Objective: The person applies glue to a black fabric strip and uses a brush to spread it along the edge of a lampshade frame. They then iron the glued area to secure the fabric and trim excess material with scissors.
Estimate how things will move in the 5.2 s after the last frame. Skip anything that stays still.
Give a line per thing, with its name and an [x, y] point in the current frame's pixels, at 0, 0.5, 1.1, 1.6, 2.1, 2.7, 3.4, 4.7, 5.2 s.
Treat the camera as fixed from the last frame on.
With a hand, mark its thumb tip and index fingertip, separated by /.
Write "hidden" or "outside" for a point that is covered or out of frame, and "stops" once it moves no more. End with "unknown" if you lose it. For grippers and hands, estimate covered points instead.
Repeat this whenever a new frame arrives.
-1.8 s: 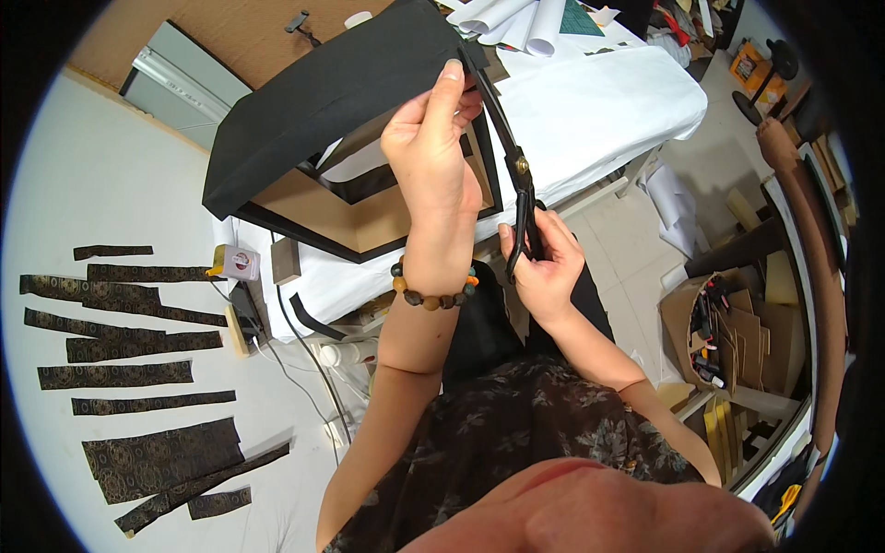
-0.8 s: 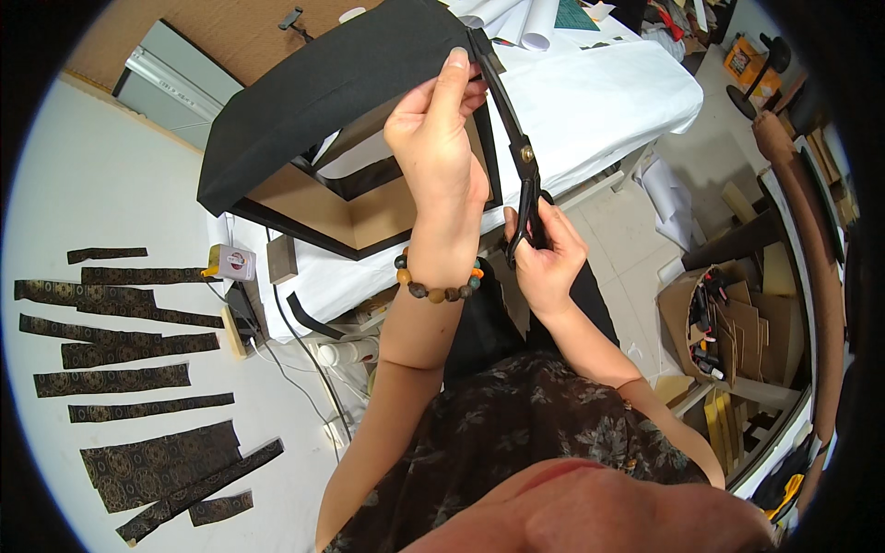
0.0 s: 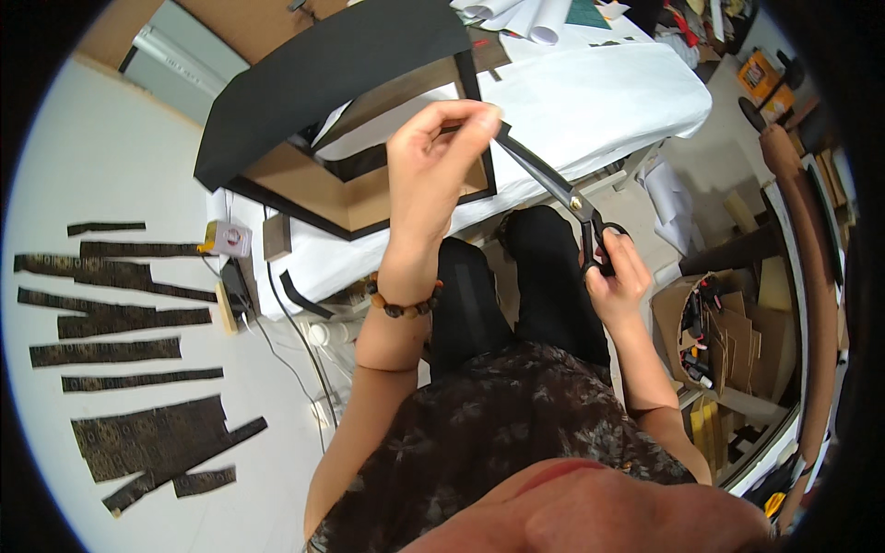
large black scissors: [581, 209] [533, 239] [509, 252] [541, 215] [522, 183] [506, 171] [498, 165] [490, 162] [491, 164]
small black fabric scrap: [501, 130] [302, 264] hidden hidden hidden hidden hidden hidden hidden
left hand: [476, 113]/[490, 111] [300, 259]/[303, 261] [287, 283]/[284, 288] [296, 235]/[297, 226] [433, 53]/[440, 53] stops
right hand: [598, 255]/[603, 229] [556, 278]/[556, 258] [528, 289]/[531, 271] [544, 286]/[538, 254] [530, 255]/[519, 227] [509, 238]/[500, 213] [500, 226]/[494, 201] [492, 220]/[488, 198] [491, 222]/[489, 199]

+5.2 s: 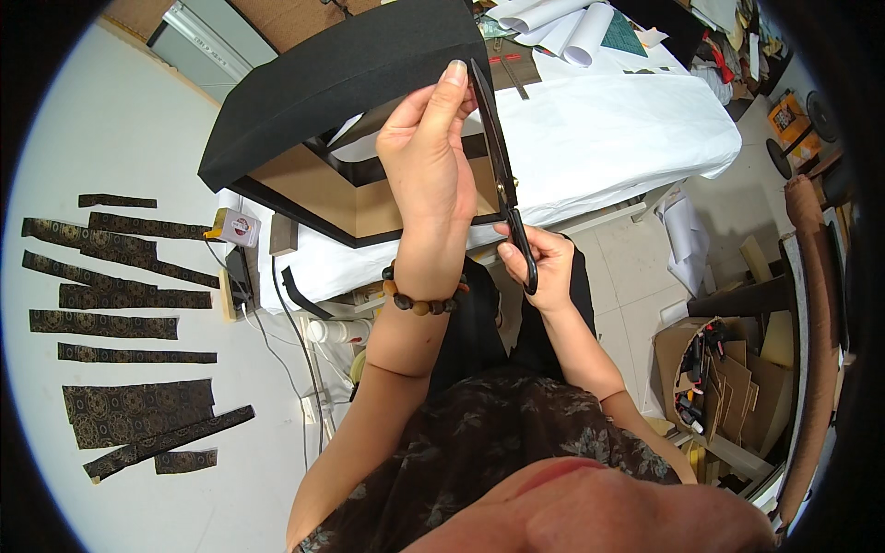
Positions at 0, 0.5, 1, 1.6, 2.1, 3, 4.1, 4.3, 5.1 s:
large black scissors: [506, 188] [565, 177] [552, 186] [557, 175] [563, 175] [663, 126] outside outside outside
left hand: [451, 74]/[460, 76] [421, 68]/[444, 67] [438, 70]/[449, 79] [464, 36]/[455, 40] [461, 32]/[459, 35] [486, 76]/[499, 74] stops
right hand: [499, 249]/[499, 224] [541, 234]/[539, 210] [529, 247]/[531, 222] [536, 235]/[535, 213] [544, 233]/[542, 212] [704, 195]/[684, 167] outside unknown

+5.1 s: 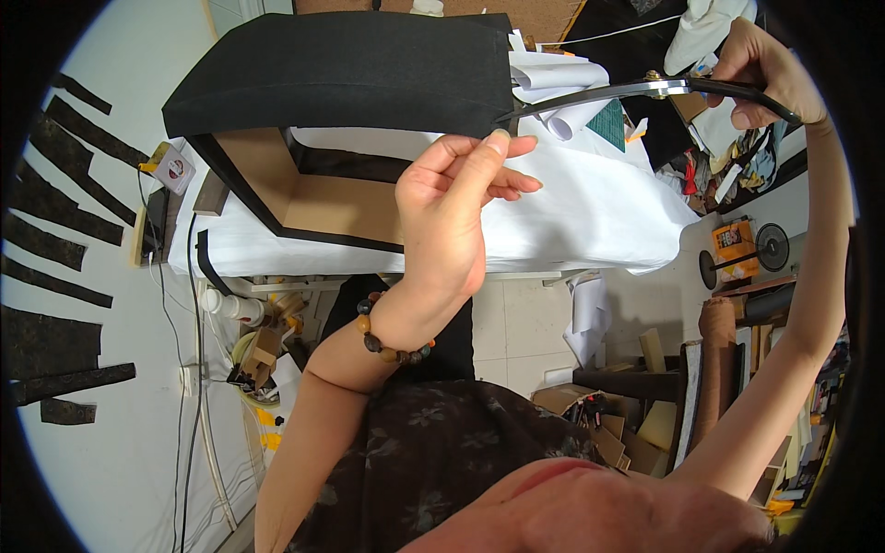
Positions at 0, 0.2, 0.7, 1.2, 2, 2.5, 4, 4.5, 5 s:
large black scissors: [658, 87] [659, 87] [655, 94] [654, 98] [651, 96] [651, 96] [458, 254] [456, 255] [466, 262]
left hand: [495, 138]/[504, 147] [495, 138]/[504, 147] [495, 140]/[504, 146] [497, 141]/[506, 147] [495, 139]/[505, 148] [495, 140]/[504, 146] [462, 128]/[464, 137] [459, 128]/[467, 134] [455, 125]/[467, 130]
right hand: [733, 128]/[730, 79] [729, 127]/[727, 83] [740, 144]/[722, 95] [746, 155]/[718, 111] [730, 142]/[712, 111] [733, 146]/[710, 109] [424, 322]/[435, 287] [425, 320]/[433, 287] [433, 322]/[441, 290]

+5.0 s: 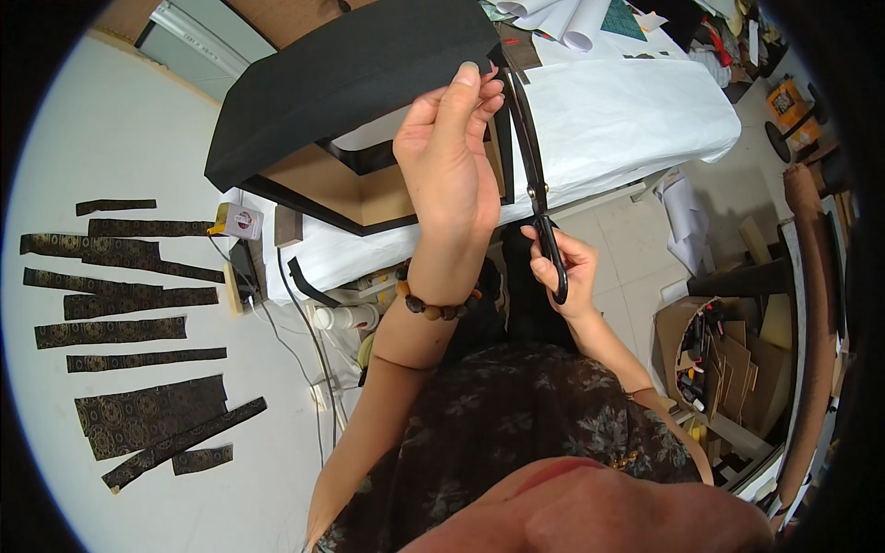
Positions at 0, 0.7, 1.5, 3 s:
left hand: [458, 75]/[472, 75] [489, 73]/[485, 71] [449, 80]/[471, 83] [482, 83]/[484, 79]

